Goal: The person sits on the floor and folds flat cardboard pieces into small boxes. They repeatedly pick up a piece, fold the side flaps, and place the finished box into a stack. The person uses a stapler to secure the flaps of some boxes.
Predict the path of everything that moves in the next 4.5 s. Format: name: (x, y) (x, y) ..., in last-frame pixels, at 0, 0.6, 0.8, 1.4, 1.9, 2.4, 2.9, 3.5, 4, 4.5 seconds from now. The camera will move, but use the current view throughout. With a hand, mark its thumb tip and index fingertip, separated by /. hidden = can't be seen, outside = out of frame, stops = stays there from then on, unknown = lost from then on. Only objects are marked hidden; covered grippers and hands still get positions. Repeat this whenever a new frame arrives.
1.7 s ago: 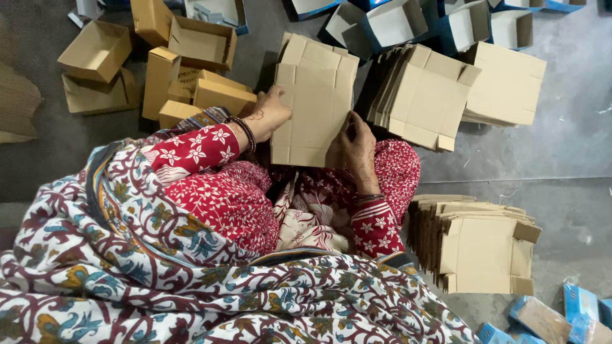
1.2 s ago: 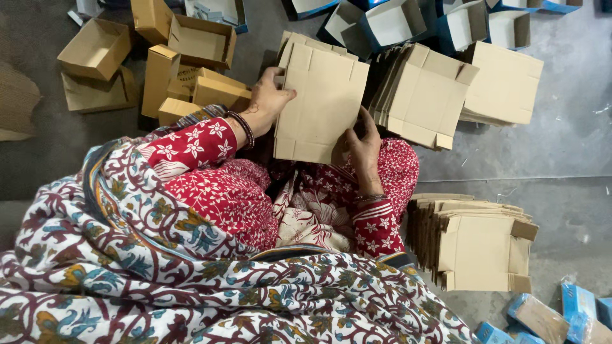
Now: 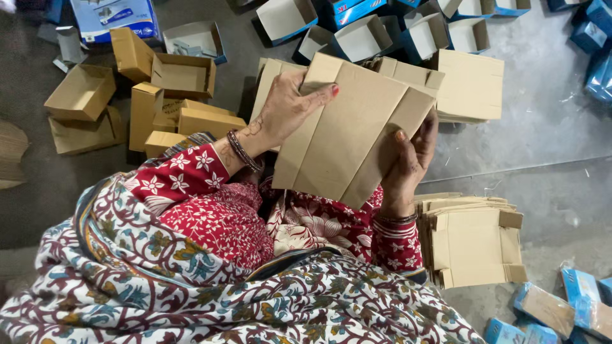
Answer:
creased brown cardboard box blank: (352, 132) (334, 162) (331, 156) (347, 85) (334, 147) (340, 152) (334, 151) (330, 154) (321, 154) (318, 170)
left hand: (334, 91)/(330, 93) (311, 108)/(313, 112) (310, 95)/(320, 79) (308, 72)/(309, 67) (326, 96)/(328, 80) (331, 100)/(330, 93) (320, 84)/(325, 80) (322, 101)/(328, 95) (325, 104)/(330, 94) (321, 117)/(347, 118)
right hand: (397, 140)/(420, 110) (392, 127)/(395, 120) (391, 123)/(392, 109) (358, 156)/(365, 131) (397, 135)/(400, 137) (394, 129)/(404, 112) (387, 130)/(395, 114) (381, 129)/(392, 115) (374, 133)/(379, 122) (359, 143)/(359, 124)

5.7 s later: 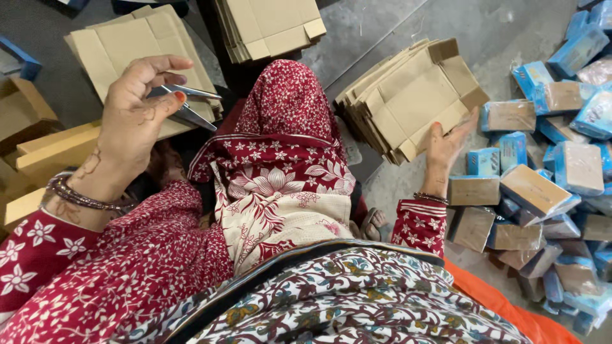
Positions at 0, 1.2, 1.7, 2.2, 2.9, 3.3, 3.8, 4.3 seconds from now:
right hand: (441, 123)/(488, 102) (277, 274)/(196, 243) (234, 194)/(193, 136) outside outside outside outside outside

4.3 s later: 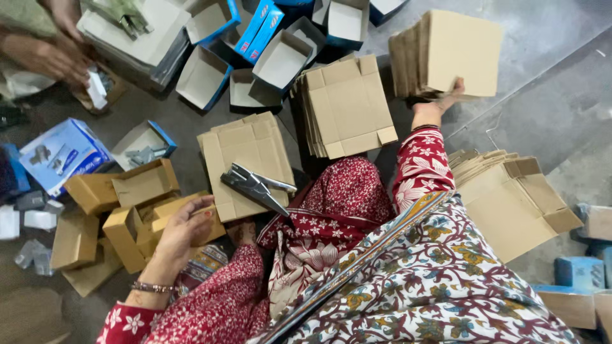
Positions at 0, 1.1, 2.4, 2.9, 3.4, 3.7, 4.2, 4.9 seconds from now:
stack of flat cardboard blanks: (454, 55) (245, 170) (246, 194) (229, 199) (221, 181) stops
creased brown cardboard box blank: hidden hidden (272, 147) (270, 147) (270, 154) (267, 161) (269, 157) (275, 150)
left hand: (209, 214)/(214, 199) (192, 167)/(199, 160) (264, 187)/(248, 172) (259, 188)/(239, 173) (263, 190)/(240, 173) (262, 197)/(242, 179) (245, 197)/(210, 176) (257, 185)/(248, 159)
right hand: (477, 64)/(453, 51) (316, 137)/(306, 135) (301, 151)/(307, 119) (310, 149)/(312, 124) (313, 149)/(310, 131) (308, 157)/(307, 138) (312, 156)/(308, 128) (307, 144)/(310, 120)

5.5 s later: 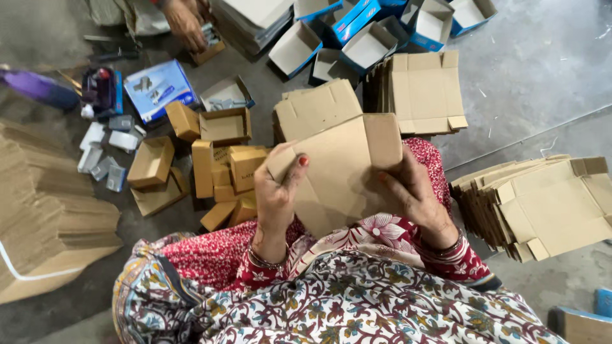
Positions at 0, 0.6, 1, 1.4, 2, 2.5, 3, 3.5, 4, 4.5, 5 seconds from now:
creased brown cardboard box blank: (339, 174) (350, 201) (355, 205) (357, 210) (342, 108) (341, 177) (357, 197) (360, 211) (375, 204) (573, 216) (557, 212)
left hand: (308, 160)/(306, 152) (315, 165)/(308, 152) (316, 162)/(313, 160) (311, 162)/(315, 159) (321, 173)/(311, 144) (307, 165)/(308, 159) (322, 164)/(316, 156) (321, 184)/(318, 189) (318, 167)/(312, 137) (306, 156)/(302, 142) (285, 159)/(282, 146)
right hand: (387, 170)/(387, 140) (391, 168)/(388, 166) (387, 165)/(384, 158) (392, 165)/(384, 156) (395, 155)/(405, 123) (420, 156)/(408, 133) (402, 159)/(401, 155) (395, 168)/(390, 166) (417, 181)/(435, 149) outside (584, 214)/outside

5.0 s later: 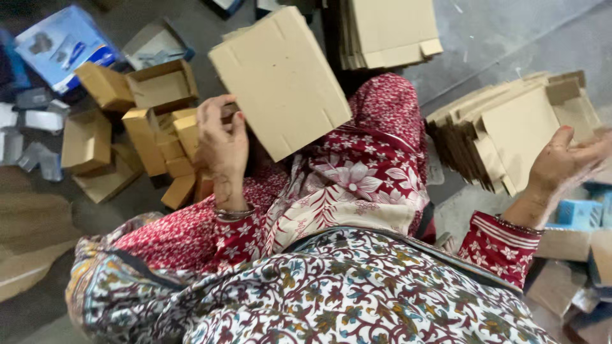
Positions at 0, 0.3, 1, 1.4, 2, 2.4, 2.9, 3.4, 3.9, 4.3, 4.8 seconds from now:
speckled brown cardboard box blank: (281, 84) (278, 85) (282, 77) (333, 36) (314, 96) (311, 146) (298, 156) (323, 160) (310, 174) (321, 141) (269, 63)
left hand: (239, 115)/(231, 99) (255, 119)/(240, 100) (264, 109)/(243, 85) (324, 140)/(297, 101) (288, 118)/(282, 100) (274, 120)/(278, 115) (273, 118)/(262, 97) (292, 125)/(279, 119) (265, 116)/(271, 109) (249, 133)/(250, 79) (233, 110)/(233, 93)
right hand: (558, 132)/outside (347, 94)/(348, 66) (338, 76)/(341, 42) (359, 49)/(364, 19) (365, 103)/(374, 54) (374, 116)/(382, 51) (381, 110)/(382, 91) (367, 103)/(369, 66) (375, 118)/(377, 101) (387, 76)/(381, 55) (345, 140)/(344, 113)

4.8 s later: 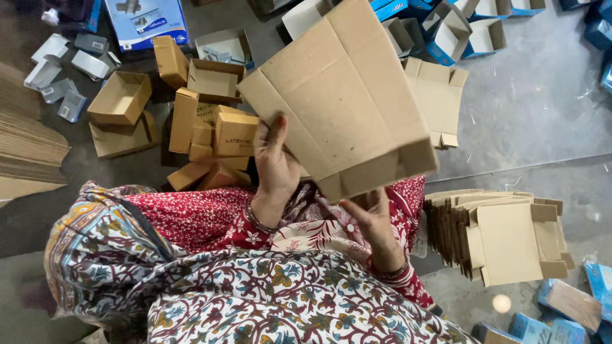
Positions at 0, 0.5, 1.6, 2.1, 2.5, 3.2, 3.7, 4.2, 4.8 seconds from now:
speckled brown cardboard box blank: (339, 100) (368, 184) (350, 197) (353, 201) (349, 206) (347, 201) (360, 192) (436, 203) (503, 245)
left hand: (286, 125)/(290, 111) (328, 154)/(332, 150) (332, 141)/(332, 129) (331, 158)/(321, 149) (333, 151)/(325, 143) (322, 167)/(329, 166) (341, 166)/(353, 174) (341, 155)/(350, 132) (310, 140)/(320, 127)
right hand: (363, 187)/(369, 164) (417, 177)/(436, 142) (414, 177)/(417, 166) (403, 163)/(411, 150) (408, 185)/(414, 181) (397, 171)/(400, 162) (394, 172)/(384, 163) (465, 221)/(513, 204) (513, 264)/(570, 285)

